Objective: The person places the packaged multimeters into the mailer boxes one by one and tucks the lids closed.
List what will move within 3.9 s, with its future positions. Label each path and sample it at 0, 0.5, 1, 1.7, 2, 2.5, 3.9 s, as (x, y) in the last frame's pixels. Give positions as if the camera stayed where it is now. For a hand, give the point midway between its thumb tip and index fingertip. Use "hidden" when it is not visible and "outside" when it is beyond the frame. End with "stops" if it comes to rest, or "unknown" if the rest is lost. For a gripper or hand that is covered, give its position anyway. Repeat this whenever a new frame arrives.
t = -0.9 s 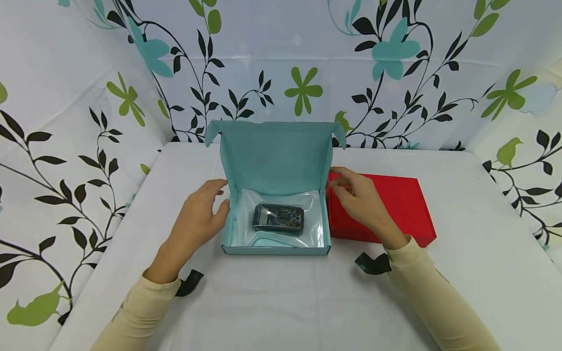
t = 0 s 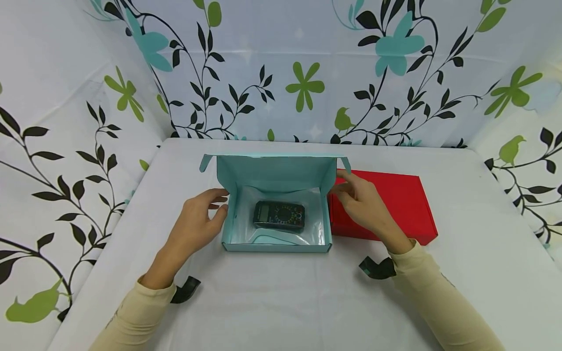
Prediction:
left hand: (223, 199) (222, 204) (196, 182) (204, 199) (205, 207) (206, 222) (213, 245)
right hand: (326, 181) (329, 188) (341, 178) (338, 203) (336, 212) (334, 228) (328, 250)

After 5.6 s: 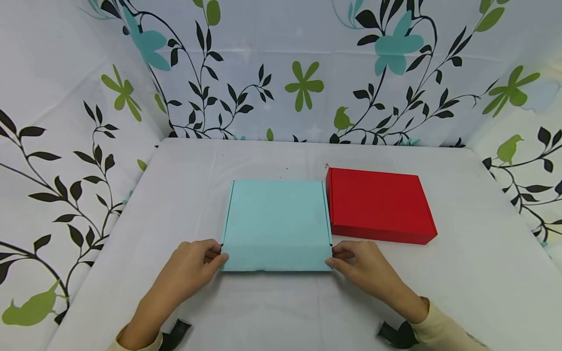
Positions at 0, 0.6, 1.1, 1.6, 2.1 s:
left hand: (221, 256) (228, 239) (237, 236) (237, 233) (237, 231)
right hand: (323, 259) (318, 240) (314, 241) stops

